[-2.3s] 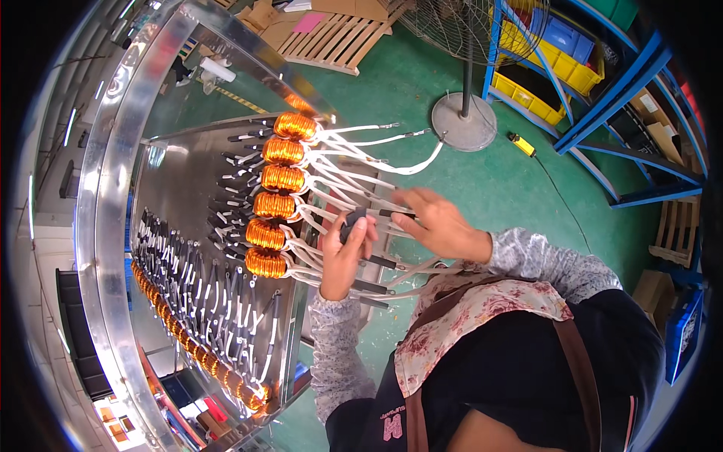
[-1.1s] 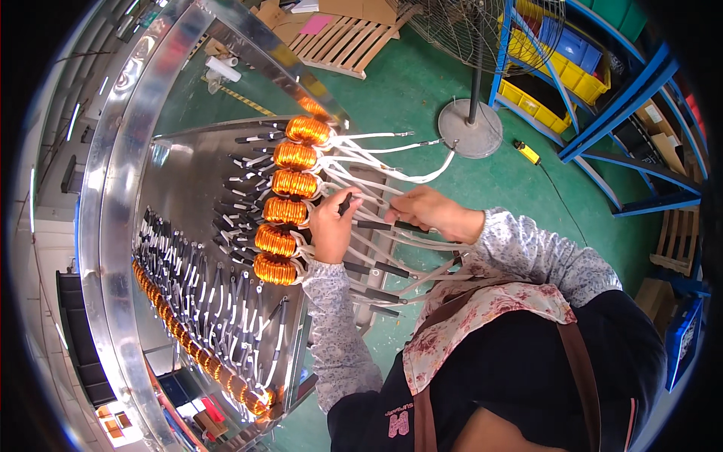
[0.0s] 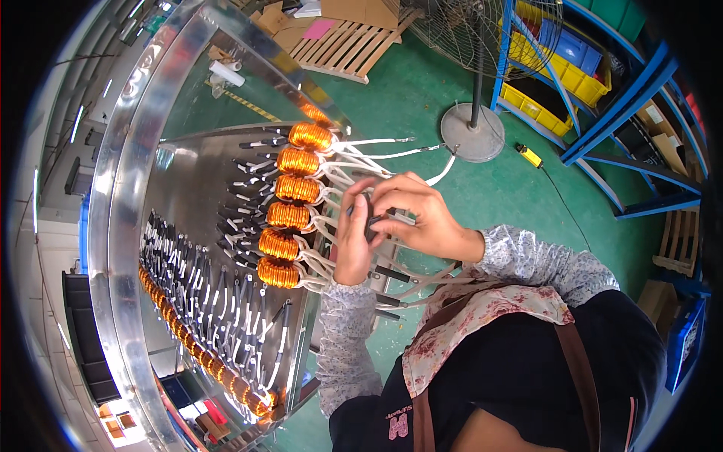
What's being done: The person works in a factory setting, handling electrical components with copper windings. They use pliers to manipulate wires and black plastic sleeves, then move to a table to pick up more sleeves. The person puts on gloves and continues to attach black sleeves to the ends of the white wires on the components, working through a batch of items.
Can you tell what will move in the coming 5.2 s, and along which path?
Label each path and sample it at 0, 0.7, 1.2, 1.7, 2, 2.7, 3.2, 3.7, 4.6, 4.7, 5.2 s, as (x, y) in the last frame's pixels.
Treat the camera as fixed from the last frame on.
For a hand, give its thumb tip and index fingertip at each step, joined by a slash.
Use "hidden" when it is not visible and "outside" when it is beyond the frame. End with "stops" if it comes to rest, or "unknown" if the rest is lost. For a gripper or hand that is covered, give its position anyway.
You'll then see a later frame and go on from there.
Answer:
small bunch of black sleeves: (368, 219) (392, 204) (397, 198) (397, 204) (354, 202) (374, 202) (375, 199) (367, 195) (350, 173) (342, 173) (355, 168)
black plastic sleeve: hidden hidden (423, 192) (433, 182) (435, 213) (426, 224) (408, 204) (402, 196) (407, 201) stops
left hand: (357, 194)/(374, 184) (406, 202)/(406, 199) (420, 193)/(420, 178) (408, 205)/(406, 204) (372, 194)/(360, 177) (377, 203)/(380, 192) (380, 198)/(380, 190) (378, 192)/(379, 182) (357, 174)/(352, 165) (356, 172)/(353, 165) (363, 168)/(358, 162)
right hand: (383, 227)/(382, 211) (412, 198)/(402, 194) (422, 179)/(407, 186) (434, 175)/(421, 187) (443, 207)/(437, 223) (434, 212)/(432, 232) (420, 207)/(428, 216) (406, 193)/(417, 204) (417, 180)/(410, 194) (412, 177)/(406, 193) (414, 166)/(406, 184)

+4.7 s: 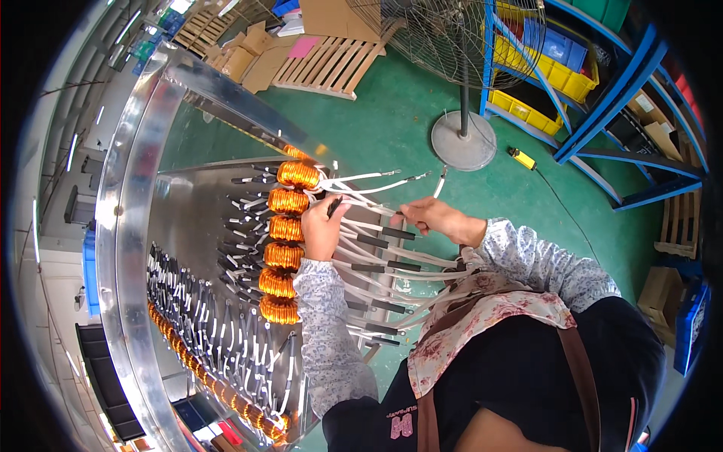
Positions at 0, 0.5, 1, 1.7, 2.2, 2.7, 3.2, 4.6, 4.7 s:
small bunch of black sleeves: (333, 207) (345, 202) (348, 201) (344, 207) (338, 207) (325, 211) (364, 215) (341, 188) (343, 188)
black plastic sleeve: (401, 212) (402, 207) (404, 209) (376, 208) (371, 205) (363, 203) hidden hidden hidden
left hand: (347, 205)/(343, 198) (352, 201)/(348, 195) (355, 202)/(351, 194) (351, 205)/(348, 198) (348, 205)/(346, 198) (336, 205)/(341, 201) (355, 197)/(377, 204) (352, 179)/(346, 183) (352, 178)/(346, 183)
right hand: (402, 208)/(397, 224) (402, 199)/(396, 217) (401, 199)/(408, 214) (382, 208)/(389, 207) (368, 204)/(373, 216) (364, 198)/(371, 211) (378, 197)/(369, 199) (385, 181)/(392, 200) (388, 181)/(396, 199)

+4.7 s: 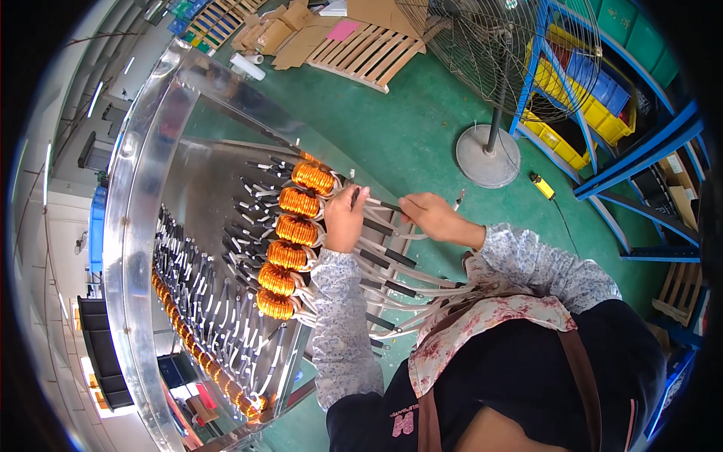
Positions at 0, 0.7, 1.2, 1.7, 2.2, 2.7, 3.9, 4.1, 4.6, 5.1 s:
small bunch of black sleeves: (355, 198) (374, 217) (392, 213) (406, 216) (407, 215) (374, 220) (383, 231) (380, 234) (379, 223) (456, 317)
black plastic sleeve: hidden hidden (424, 210) (434, 216) (462, 200) (454, 205) (422, 221) (411, 221) (421, 221) (429, 227)
left hand: (365, 190)/(359, 193) (359, 193)/(391, 199) (409, 205)/(420, 212) (423, 213)/(427, 215) (408, 215)/(415, 220) (394, 216)/(390, 219) (386, 231)/(389, 221) (386, 235)/(388, 224) (395, 225)/(395, 212) (478, 296)/(491, 298)
right hand: (400, 202)/(406, 220) (388, 212)/(389, 194) (421, 197)/(412, 195) (430, 210)/(421, 210) (453, 181)/(440, 190) (453, 200)/(448, 217) (422, 227)/(428, 238) (408, 223)/(415, 237) (419, 210)/(417, 230) (499, 307)/(495, 302)

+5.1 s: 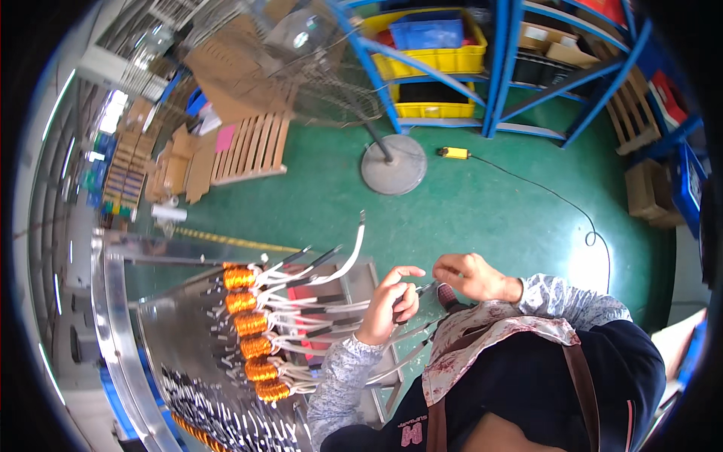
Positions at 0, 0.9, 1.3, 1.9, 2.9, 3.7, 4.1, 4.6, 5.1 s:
small bunch of black sleeves: (399, 311) (622, 373) (645, 374) hidden hidden hidden hidden hidden hidden
pile of black sleeves: hidden (646, 394) (646, 394) (649, 393) (663, 380) hidden hidden hidden hidden
left hand: (403, 283)/(421, 276) (659, 293)/(660, 286) (672, 302)/(670, 306) (646, 373)/(654, 381) (655, 368)/(656, 372) (700, 252)/(703, 250) unknown
right hand: (441, 278)/(438, 275) (649, 297)/(646, 293) (644, 373)/(645, 375) (634, 390)/(642, 403) (655, 384)/(662, 380) unknown

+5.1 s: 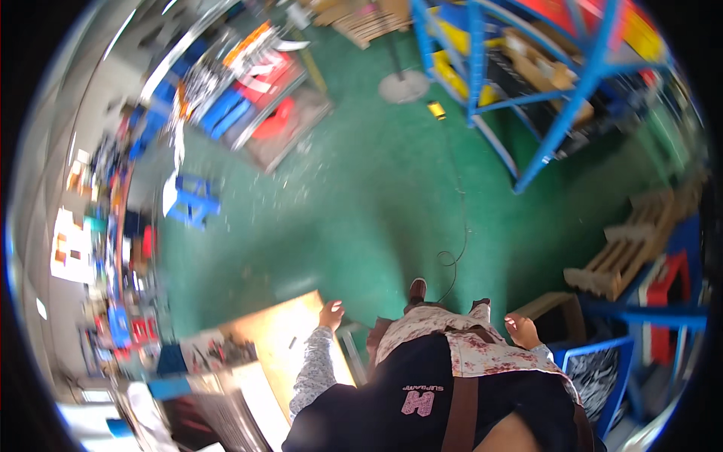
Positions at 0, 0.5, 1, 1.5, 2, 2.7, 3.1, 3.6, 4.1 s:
black plastic sleeve: (293, 342) (297, 341) (361, 257) hidden hidden hidden hidden hidden hidden
left hand: (342, 306)/(339, 299) (308, 343)/(296, 337) (370, 274)/(368, 271) (448, 269)/(451, 266) (435, 254)/(437, 253) (315, 195)/(318, 195) (292, 171)/(294, 172) (268, 171)/(270, 171) (238, 162)/(240, 162)
right hand: (507, 324)/(506, 318) (434, 247)/(431, 245) (377, 258)/(383, 258) (584, 355)/(581, 352) (501, 273)/(499, 275) (382, 180)/(384, 183) (329, 141)/(330, 144) (264, 132)/(264, 135) (254, 133)/(255, 134)

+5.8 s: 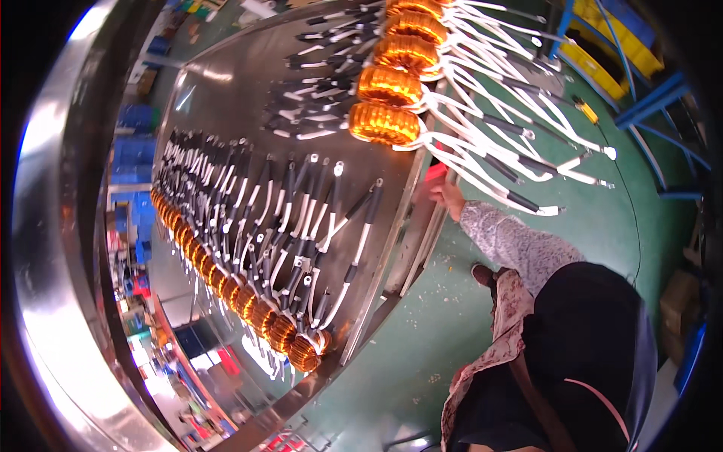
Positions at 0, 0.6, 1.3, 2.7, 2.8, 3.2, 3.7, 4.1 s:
red bin of black sleeves: (436, 173) (450, 147) (463, 166) (642, 149) (634, 135) (613, 94) (600, 86) (600, 78)
left hand: (458, 374)/(458, 369) (489, 356)/(487, 352) (471, 345)/(472, 340) (588, 231)/(583, 226) (575, 223)/(570, 221) (578, 168)/(571, 169) (582, 157)/(573, 160) (589, 166)/(580, 169)
right hand: (438, 182)/(442, 169) (444, 145)/(437, 146) (475, 192)/(478, 192) (648, 192)/(648, 197) (642, 174)/(643, 179) (620, 131)/(619, 135) (601, 113)/(601, 115) (594, 76)/(590, 83)

